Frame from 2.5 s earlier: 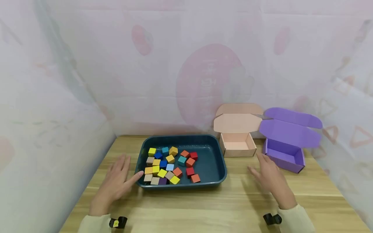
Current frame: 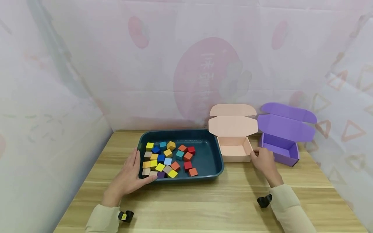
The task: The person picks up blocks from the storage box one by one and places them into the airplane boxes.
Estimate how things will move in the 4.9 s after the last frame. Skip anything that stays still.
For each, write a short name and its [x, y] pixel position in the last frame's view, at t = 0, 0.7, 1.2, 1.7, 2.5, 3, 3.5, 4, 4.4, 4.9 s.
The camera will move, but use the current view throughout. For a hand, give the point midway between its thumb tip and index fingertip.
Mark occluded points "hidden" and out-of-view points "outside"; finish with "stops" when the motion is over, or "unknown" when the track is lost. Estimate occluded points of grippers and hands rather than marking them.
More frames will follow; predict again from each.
peach cardboard box: [234, 137] [236, 145] stops
orange wooden block: [193, 172] [193, 172] [193, 172] [193, 172] [193, 172] [193, 172] [193, 172] [193, 172] [195, 169] [207, 159]
right hand: [246, 152] [251, 159] [253, 164] [253, 159] [206, 159] [193, 167] [191, 171] [190, 171] [191, 168] [204, 160]

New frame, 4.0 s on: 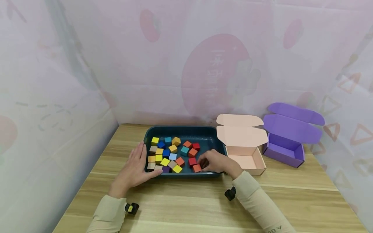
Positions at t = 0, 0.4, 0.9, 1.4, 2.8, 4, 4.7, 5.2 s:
orange wooden block: [197, 168] [199, 165] [212, 156] [230, 150] [230, 157] [229, 154] hidden hidden
right hand: [194, 168] [196, 165] [209, 157] [226, 152] [226, 157] [227, 151] [210, 150] [197, 155]

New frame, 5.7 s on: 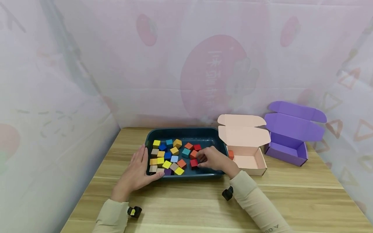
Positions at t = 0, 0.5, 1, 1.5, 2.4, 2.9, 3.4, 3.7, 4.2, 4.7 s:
red wooden block: [194, 164] [194, 164] [196, 161] [210, 155] [239, 151] [239, 155] stops
right hand: [191, 162] [189, 164] [192, 161] [207, 154] [236, 152] [234, 157] [232, 157] [232, 156] [233, 155] [228, 148]

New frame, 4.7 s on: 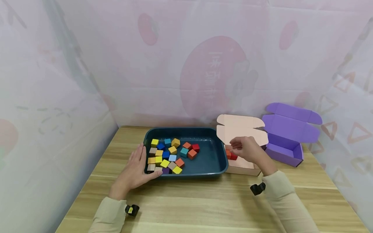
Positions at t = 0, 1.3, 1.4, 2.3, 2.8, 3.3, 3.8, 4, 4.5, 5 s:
orange wooden block: [192, 154] [192, 154] [192, 154] [197, 152] [209, 151] [227, 151] [242, 152] [244, 154] stops
right hand: [225, 148] [189, 154] [188, 155] [193, 153] [206, 152] [224, 152] [239, 154] [239, 157] [236, 160] [236, 160]

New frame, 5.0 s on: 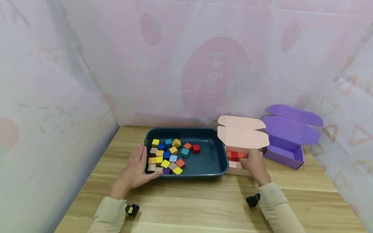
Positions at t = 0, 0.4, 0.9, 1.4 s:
right hand: [236, 161] [237, 156] [216, 147] [197, 146]

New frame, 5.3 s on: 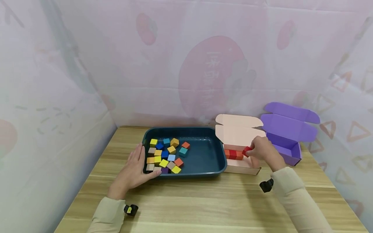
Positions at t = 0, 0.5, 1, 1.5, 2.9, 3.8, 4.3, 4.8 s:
orange wooden block: [179, 162] [179, 162] [179, 162] [179, 162] [179, 162] [179, 162] [179, 162] [186, 158]
right hand: [244, 154] [243, 155] [241, 158] [241, 158] [207, 153] [176, 162] [175, 163] [182, 159]

